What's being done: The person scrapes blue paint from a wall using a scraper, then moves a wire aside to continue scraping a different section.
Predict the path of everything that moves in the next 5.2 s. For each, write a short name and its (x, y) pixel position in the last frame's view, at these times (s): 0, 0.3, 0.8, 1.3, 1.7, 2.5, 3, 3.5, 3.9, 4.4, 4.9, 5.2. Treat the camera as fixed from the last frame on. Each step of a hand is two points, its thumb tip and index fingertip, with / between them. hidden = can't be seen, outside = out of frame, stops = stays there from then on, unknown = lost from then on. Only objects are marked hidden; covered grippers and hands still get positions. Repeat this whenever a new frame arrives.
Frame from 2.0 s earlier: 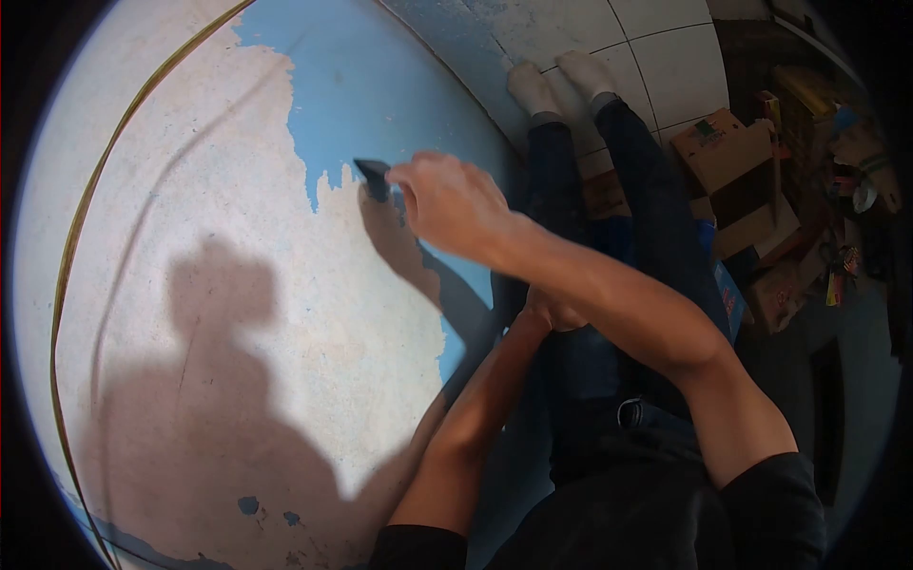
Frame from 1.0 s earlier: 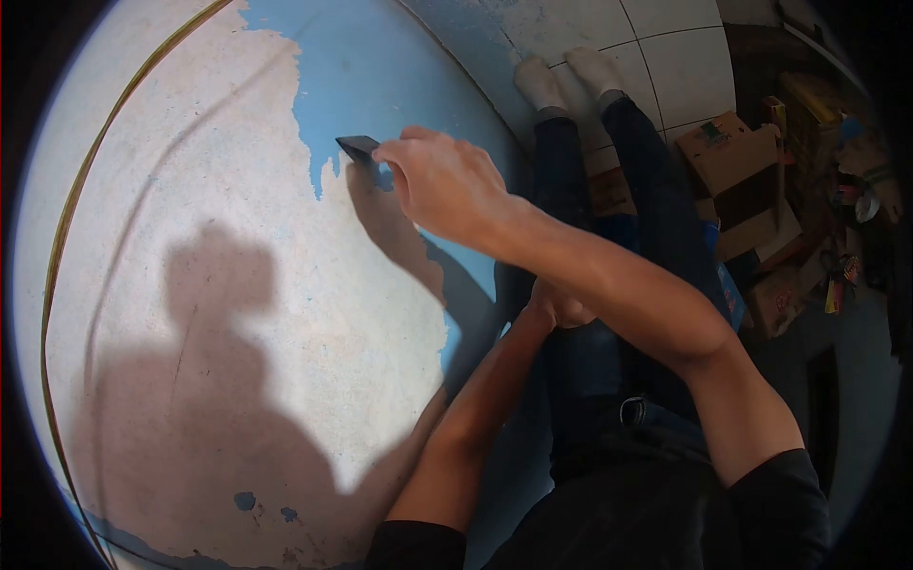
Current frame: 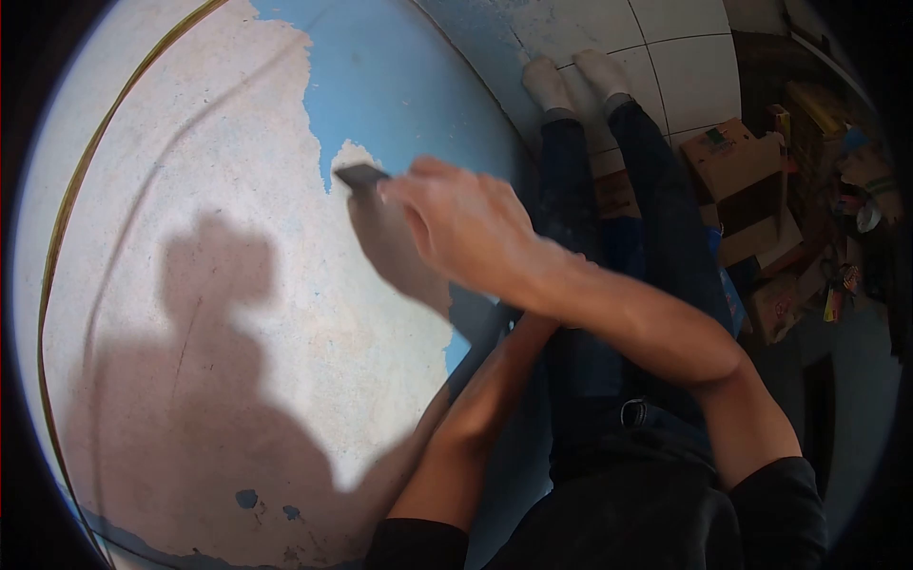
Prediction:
dark metal paint scraper: (368, 178) (374, 198) (360, 191) (363, 205) (358, 215) (363, 182) (358, 159) (358, 184) (349, 169) (341, 129) (343, 153) (365, 138)
left hand: (603, 292)/(597, 284) (600, 292)/(590, 288) (602, 293)/(589, 289) (604, 295)/(591, 292) (607, 293)/(590, 293) (598, 291)/(586, 287) (603, 290)/(595, 288) (593, 287)/(591, 281) (594, 298)/(593, 286) (598, 292)/(602, 262) (597, 295)/(598, 263) (612, 299)/(613, 272)
right hand: (413, 201)/(393, 191) (419, 218)/(398, 206) (422, 226)/(404, 218) (416, 243)/(403, 232) (409, 247)/(404, 239) (414, 215)/(401, 212) (408, 188)/(398, 185) (405, 206)/(386, 194) (394, 196)/(379, 187) (379, 152)/(368, 147) (385, 169)/(372, 164) (406, 153)/(392, 145)

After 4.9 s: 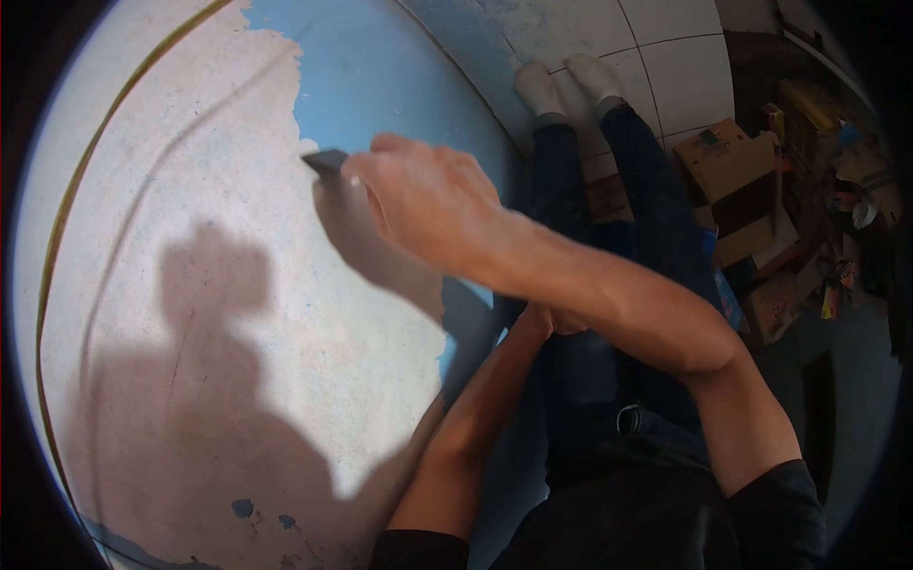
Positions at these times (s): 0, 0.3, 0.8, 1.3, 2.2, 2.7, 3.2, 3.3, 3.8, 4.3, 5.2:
dark metal paint scraper: (332, 164) (354, 148) (404, 218) (420, 199) (413, 207) (415, 210) (409, 164) (407, 169) (410, 201) (408, 211) (405, 190)
left hand: (591, 301)/(593, 268) (606, 304)/(607, 277) (600, 298)/(585, 297) (595, 295)/(582, 295) stops
right hand: (375, 179)/(362, 174) (395, 163)/(382, 155) (442, 244)/(424, 230) (452, 220)/(438, 209) (448, 231)/(437, 221) (455, 244)/(440, 223) (441, 197)/(427, 180) (439, 199)/(424, 180) (447, 234)/(427, 208) (447, 239)/(424, 212) (443, 226)/(424, 200)

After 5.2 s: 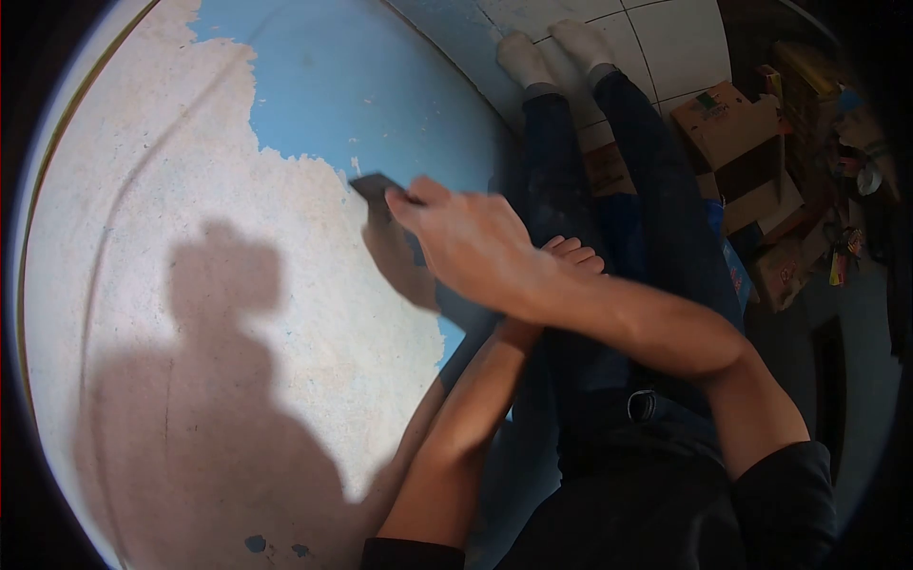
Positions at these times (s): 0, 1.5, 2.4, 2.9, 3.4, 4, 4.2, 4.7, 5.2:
dark metal paint scraper: (381, 190) (383, 204) (377, 165) (369, 175) (382, 220) (382, 216) (383, 220) (373, 203) (366, 161)
right hand: (426, 225)/(403, 197) (428, 234)/(397, 204) (420, 209)/(396, 181) (412, 206)/(382, 174) (433, 253)/(401, 223) (439, 253)/(402, 217) (437, 261)/(399, 222) (426, 237)/(391, 204) (406, 190)/(384, 166)

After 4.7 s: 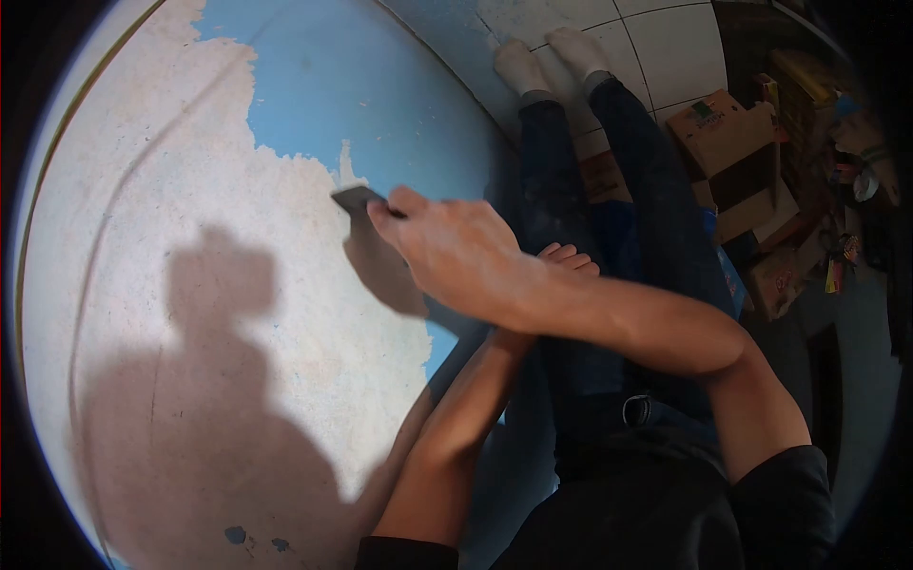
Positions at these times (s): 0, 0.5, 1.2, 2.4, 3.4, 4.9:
dark metal paint scraper: (364, 202) (358, 162) (367, 163) (364, 188) (355, 144) (332, 142)
left hand: (595, 285)/(582, 279) (589, 284)/(593, 269) (582, 286)/(574, 276) (585, 280)/(576, 278) (596, 294)/(601, 261) (598, 298)/(603, 258)
right hand: (415, 237)/(381, 204) (396, 191)/(376, 167) (407, 198)/(382, 168) (409, 227)/(383, 197) (391, 166)/(376, 152) (369, 163)/(346, 147)

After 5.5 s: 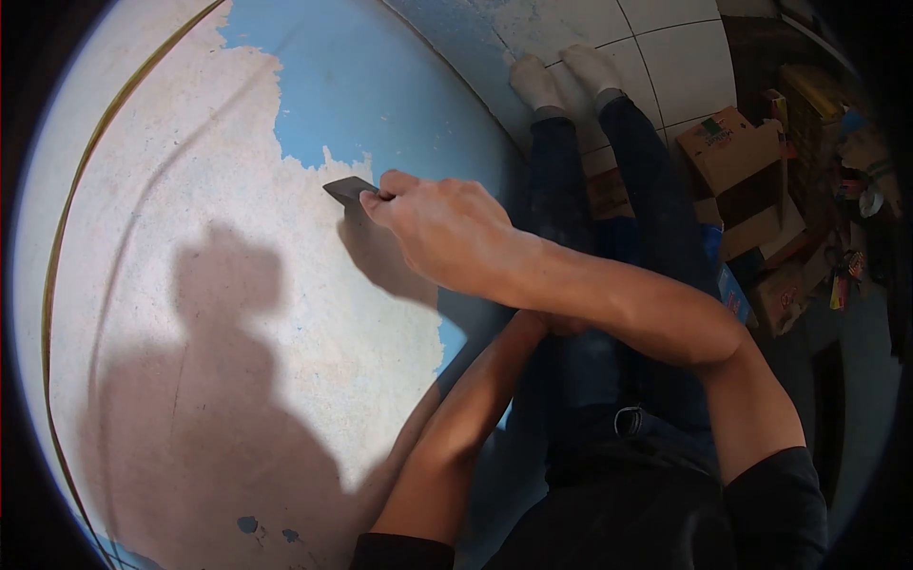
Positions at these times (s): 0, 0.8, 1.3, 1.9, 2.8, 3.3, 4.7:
dark metal paint scraper: (357, 192) (340, 195) (315, 162) (307, 174) (305, 161) (308, 165) (296, 124)
left hand: (600, 316)/(607, 285) (594, 302)/(597, 278) (598, 304)/(606, 278) (596, 297)/(600, 270) (598, 300)/(601, 280) (597, 307)/(607, 283) (595, 299)/(589, 290)
right hand: (391, 207)/(375, 196) (385, 220)/(362, 201) (356, 188)/(356, 182) (339, 185)/(333, 173) (342, 186)/(349, 189) (348, 171)/(333, 161) (325, 137)/(324, 133)

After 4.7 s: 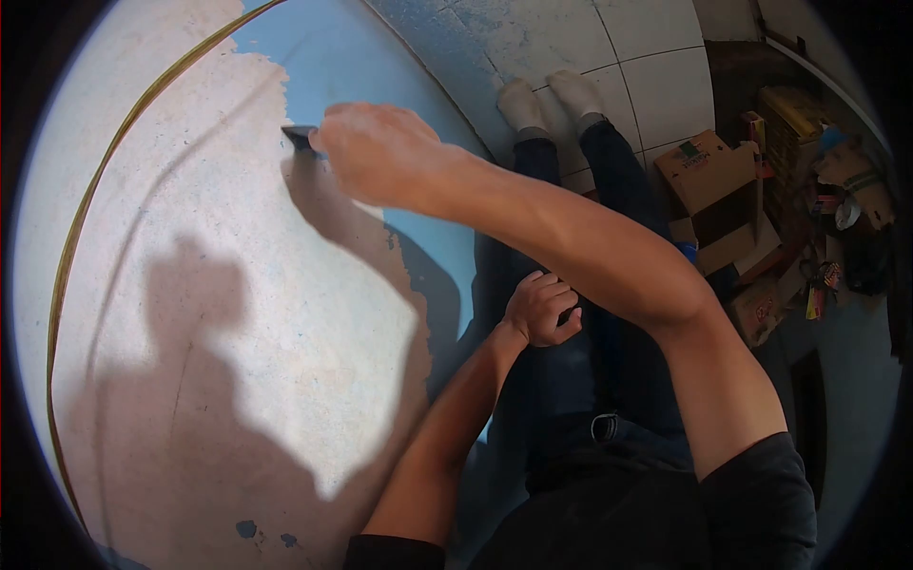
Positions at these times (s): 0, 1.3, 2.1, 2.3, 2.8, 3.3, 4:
dark metal paint scraper: (304, 137) (328, 148) (748, 191) (764, 239) (778, 256) (797, 280) (375, 121)
left hand: (574, 313)/(569, 305) (580, 313)/(585, 296) (585, 286)/(569, 306) (566, 325)/(544, 342) (504, 397)/(496, 387) (482, 348)/(473, 340) (560, 191)/(541, 195)
right hand: (332, 151)/(330, 147) (365, 167)/(350, 159) (744, 218)/(743, 198) (759, 260)/(753, 244) (753, 301)/(755, 283) (801, 290)/(784, 273) (439, 195)/(410, 125)

